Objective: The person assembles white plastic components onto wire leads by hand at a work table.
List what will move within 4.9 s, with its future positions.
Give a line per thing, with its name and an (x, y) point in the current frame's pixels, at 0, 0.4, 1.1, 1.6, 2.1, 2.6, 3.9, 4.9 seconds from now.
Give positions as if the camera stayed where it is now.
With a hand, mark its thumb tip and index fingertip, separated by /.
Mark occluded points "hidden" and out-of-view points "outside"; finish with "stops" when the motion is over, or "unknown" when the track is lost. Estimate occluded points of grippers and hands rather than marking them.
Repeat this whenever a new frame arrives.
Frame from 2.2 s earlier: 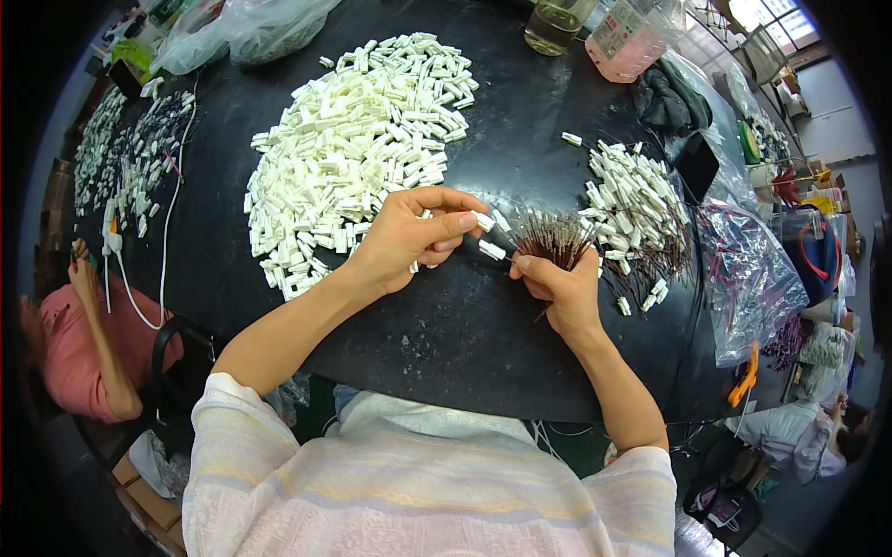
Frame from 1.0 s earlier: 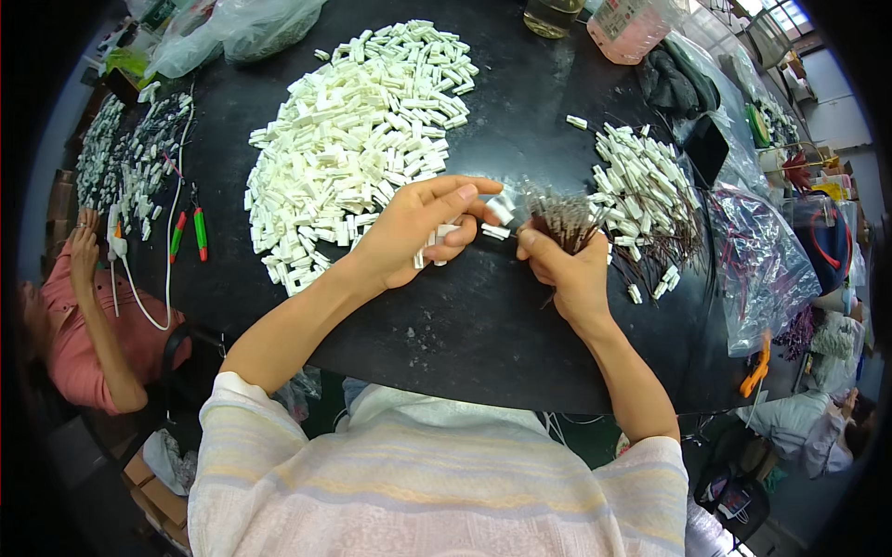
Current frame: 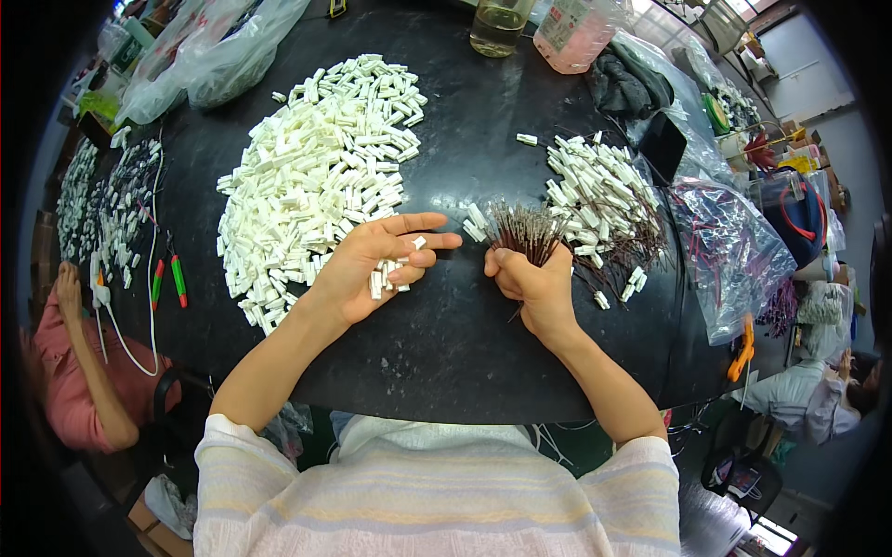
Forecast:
bundle of brown wire leads: (527, 237) (525, 237) (531, 237) (522, 244) (509, 252) (506, 255) (511, 248) (499, 254)
handful of white plastic connectors: (390, 272) (392, 267) (397, 272) (394, 263) (391, 254) (402, 262) (394, 246) (403, 253)
left hand: (417, 242)/(439, 220) (417, 228)/(446, 227) (415, 224)/(447, 243) (430, 237)/(446, 229) (439, 249)/(436, 249) (448, 255)/(446, 258) (433, 239)/(445, 233) (447, 255)/(455, 252)
right hand: (501, 250)/(497, 262) (499, 246)/(496, 257) (502, 253)/(501, 262) (489, 262)/(495, 261) (483, 270)/(480, 257) (478, 267)/(477, 256) (484, 264)/(484, 255) (476, 265)/(475, 259)

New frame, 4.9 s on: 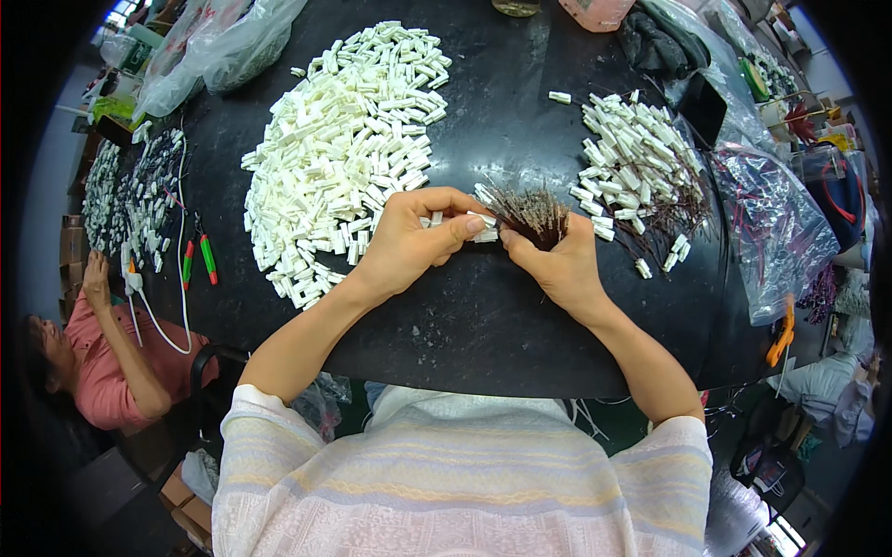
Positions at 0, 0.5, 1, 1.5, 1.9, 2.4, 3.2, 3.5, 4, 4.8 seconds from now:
bundle of brown wire leads: (534, 220) (672, 130) (766, 123) (555, 113) (621, 117) (561, 195) (567, 204) (576, 218) (577, 225) (566, 234)
handful of white plastic connectors: (433, 220) (432, 259) (439, 265) (494, 290) (506, 275) (402, 226) (472, 214) (466, 209) (454, 218) (456, 242)
left hand: (479, 221)/(488, 218) (463, 216)/(484, 226) (480, 219)/(496, 228) (554, 241)/(536, 252) (547, 214)/(535, 239) (377, 159)/(378, 171) (475, 202)/(508, 192) (472, 180)/(498, 190) (483, 218)/(499, 214) (498, 252)/(508, 244)
right hand: (510, 231)/(509, 225) (660, 142)/(662, 151) (739, 123)/(733, 132) (558, 105)/(553, 125) (583, 125)/(575, 148) (555, 179)/(542, 193) (545, 212)/(548, 220) (542, 227)/(550, 236) (541, 244)/(545, 240) (533, 255)/(535, 248)

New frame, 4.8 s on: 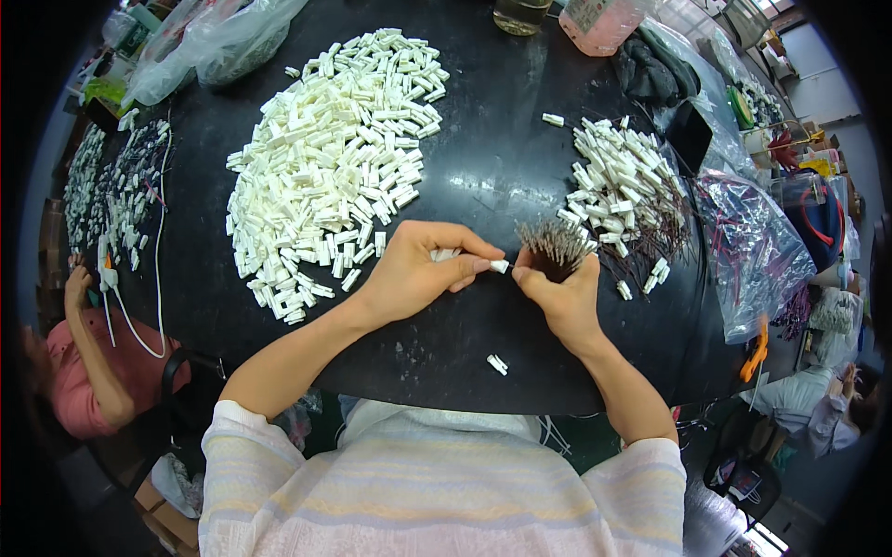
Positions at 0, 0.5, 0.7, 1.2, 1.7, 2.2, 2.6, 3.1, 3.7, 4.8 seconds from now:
bundle of brown wire leads: (555, 251) (564, 222) (565, 229) (557, 250) (548, 254) (543, 258) (548, 252) (545, 252) (546, 240) (536, 249)
handful of white plastic connectors: (445, 255) (462, 292) (469, 308) (439, 257) (429, 243) (426, 232) (431, 235) (429, 236) (445, 253) (428, 232)
white plastic connector: (498, 365) (515, 327) (522, 311) (471, 234) (462, 240) (465, 241) (479, 247) (482, 251) hidden hidden
left hand: (486, 267)/(496, 259) (493, 371)/(497, 355) (507, 318)/(498, 312) (471, 222)/(478, 227) (461, 216)/(454, 234) (464, 220)/(454, 238) (469, 226)/(455, 241) (471, 233)/(454, 250) (466, 214)/(485, 234) (461, 227)/(471, 231)
right hand: (521, 271)/(523, 264) (537, 232)/(545, 250) (534, 240)/(538, 254) (520, 261)/(522, 254) (510, 268)/(515, 260) (506, 269)/(511, 264) (514, 268)/(515, 258) (511, 268)/(513, 256) (515, 254)/(517, 243) (508, 264)/(510, 249)

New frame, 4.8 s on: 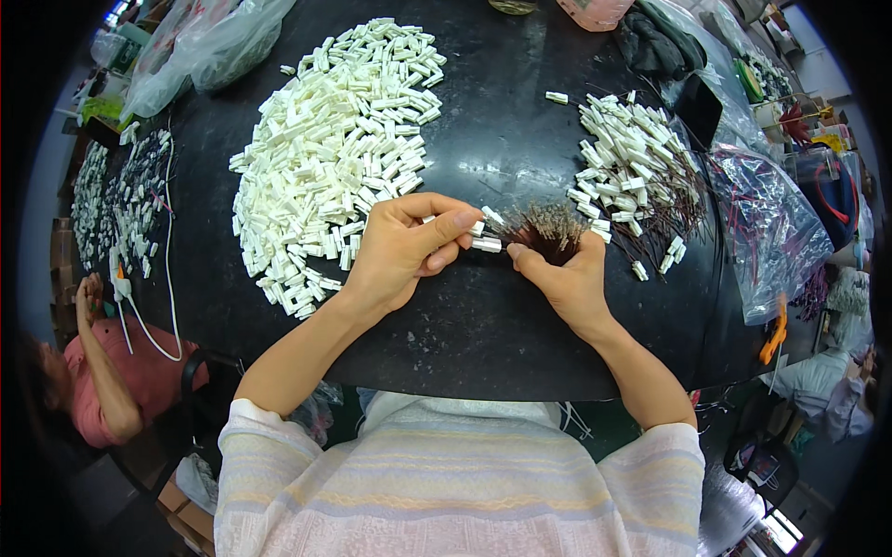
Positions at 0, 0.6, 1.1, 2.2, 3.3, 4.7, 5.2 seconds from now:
left hand: (466, 215)/(476, 219) (481, 237)/(484, 232) (476, 224)/(483, 216) (473, 226)/(481, 214) (476, 238)/(485, 229) (455, 203)/(463, 195) (463, 220)/(471, 208)

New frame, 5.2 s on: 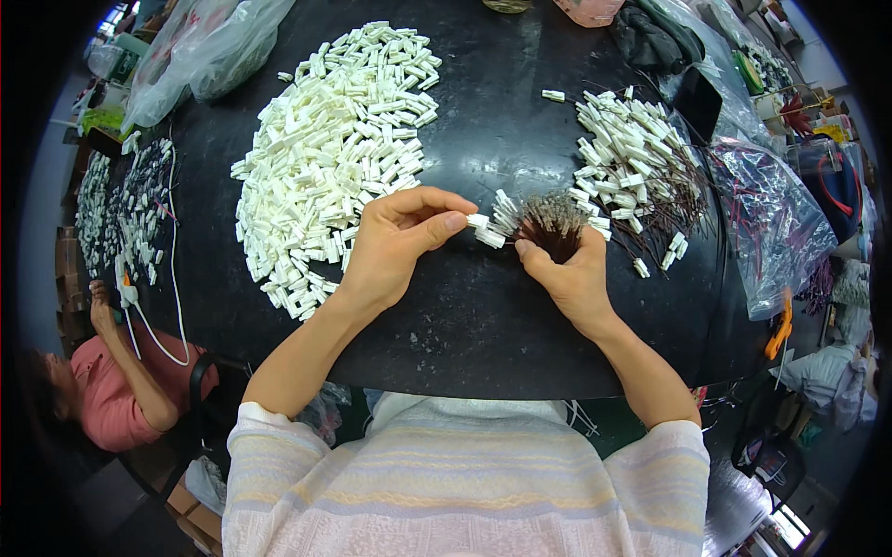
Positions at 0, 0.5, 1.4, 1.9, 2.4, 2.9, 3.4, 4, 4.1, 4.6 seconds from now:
bundle of brown wire leads: (551, 228) (547, 229) (701, 116) (604, 188) (565, 195) (562, 199) (564, 196) (567, 203) stops
handful of white plastic connectors: hidden hidden hidden hidden hidden (292, 129) (344, 131) (351, 150) (348, 154) (371, 190)
left hand: (461, 222)/(469, 209) (481, 245)/(493, 233) (454, 197)/(470, 188) (453, 192)/(454, 172) (390, 147)/(386, 132) (281, 97)/(302, 92) (336, 102)/(370, 90) (347, 124)/(386, 105) (346, 127)/(383, 106) (398, 156)/(416, 146)
right hand: (520, 246)/(523, 228) (521, 245)/(520, 231) (704, 133)/(713, 134) (583, 183)/(575, 197) (543, 202)/(533, 213) (537, 207)/(531, 214) (536, 205)/(527, 215) (535, 209)/(529, 215) stops

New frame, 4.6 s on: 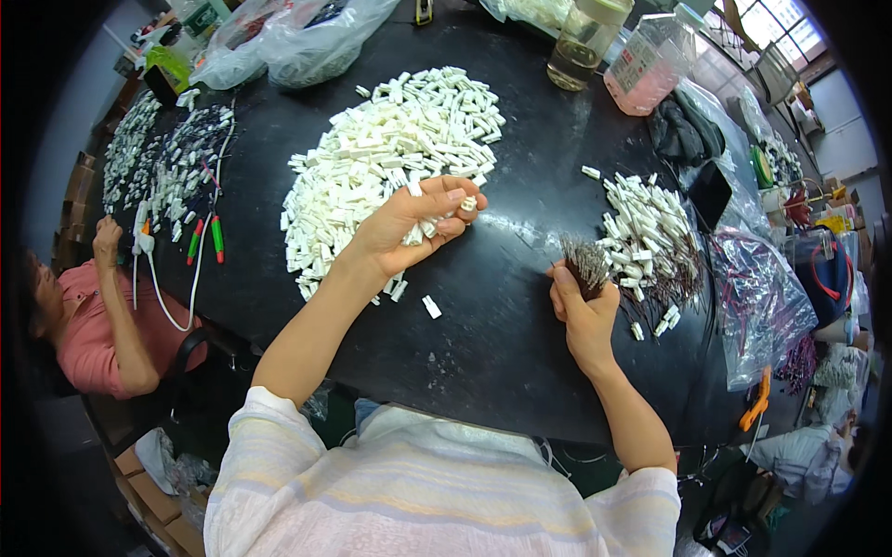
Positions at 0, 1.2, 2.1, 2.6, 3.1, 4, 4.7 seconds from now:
bundle of brown wire leads: (585, 270) (567, 285) (579, 275) (581, 276) (581, 272) (590, 272) (570, 280)
handful of white plastic connectors: (429, 217) (469, 257) (460, 266) (462, 255) (466, 260) (462, 268) (467, 274)
left hand: (461, 194)/(474, 189) (510, 267)/(514, 266) (501, 247)/(511, 253) (505, 257)/(513, 261) (508, 267)/(514, 271) (495, 242)/(516, 242) (501, 244)/(511, 256)
right hand: (561, 269)/(553, 274) (536, 285)/(539, 287) (543, 286)/(550, 285) (544, 285)/(549, 285) (547, 277)/(547, 277) (552, 278)/(554, 277) (537, 284)/(538, 276)

